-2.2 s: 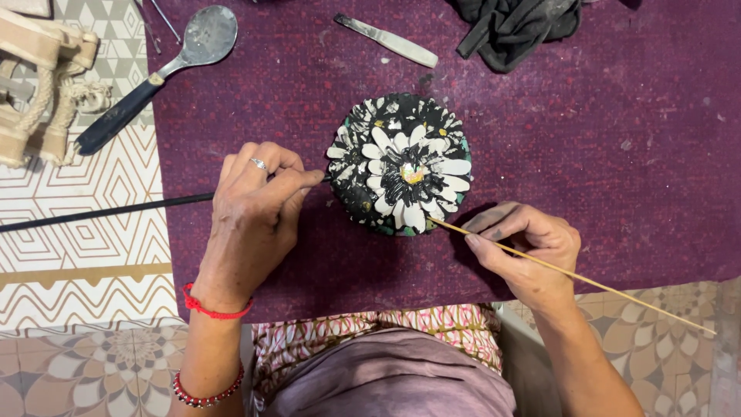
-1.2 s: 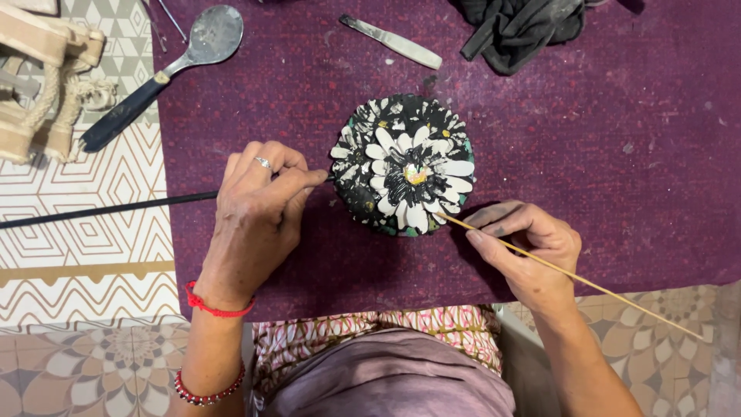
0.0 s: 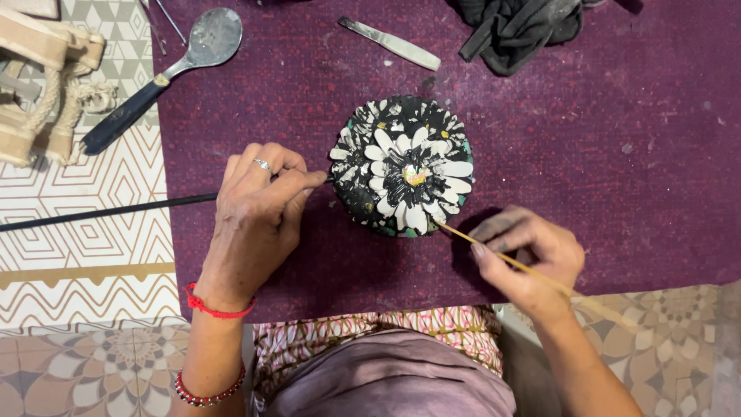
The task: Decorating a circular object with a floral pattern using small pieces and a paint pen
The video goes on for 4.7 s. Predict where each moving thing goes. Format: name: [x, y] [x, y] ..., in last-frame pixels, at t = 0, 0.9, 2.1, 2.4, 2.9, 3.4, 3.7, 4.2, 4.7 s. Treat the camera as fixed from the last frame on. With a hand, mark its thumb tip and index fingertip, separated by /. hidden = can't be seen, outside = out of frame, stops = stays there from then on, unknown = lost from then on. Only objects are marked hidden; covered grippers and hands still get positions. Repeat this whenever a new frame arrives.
thin wooden skewer: [542, 277] [483, 332] [485, 333] [484, 333] [485, 330] [484, 326] [484, 328] [486, 324] [483, 332]
right hand: [473, 244]/[494, 257] [447, 267]/[459, 281] [443, 271]/[457, 284] [450, 273]/[460, 286] [444, 268]/[455, 280] [443, 267]/[455, 277] [444, 265]/[456, 277] [442, 263]/[456, 276] [443, 273]/[454, 284]

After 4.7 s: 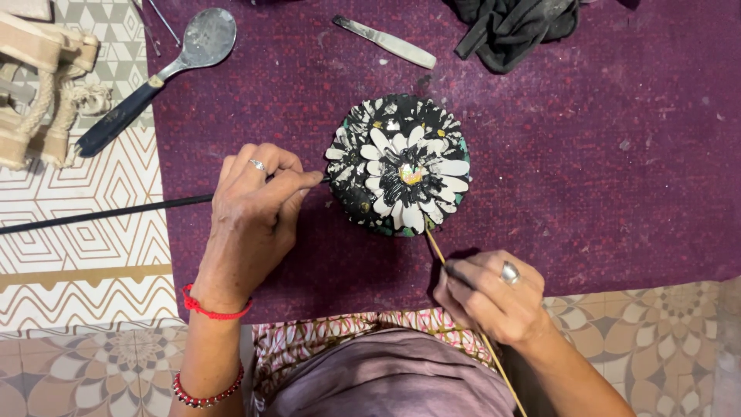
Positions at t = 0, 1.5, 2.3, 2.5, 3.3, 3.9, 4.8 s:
thin wooden skewer: [480, 331] [489, 308] [487, 313] [487, 312] [487, 314] [489, 312] [490, 322]
right hand: [440, 272]/[451, 283] [450, 243]/[464, 255] [461, 240]/[473, 264] [458, 244]/[470, 264] [459, 245]/[472, 265] [448, 247]/[463, 258] [456, 251]/[475, 272]

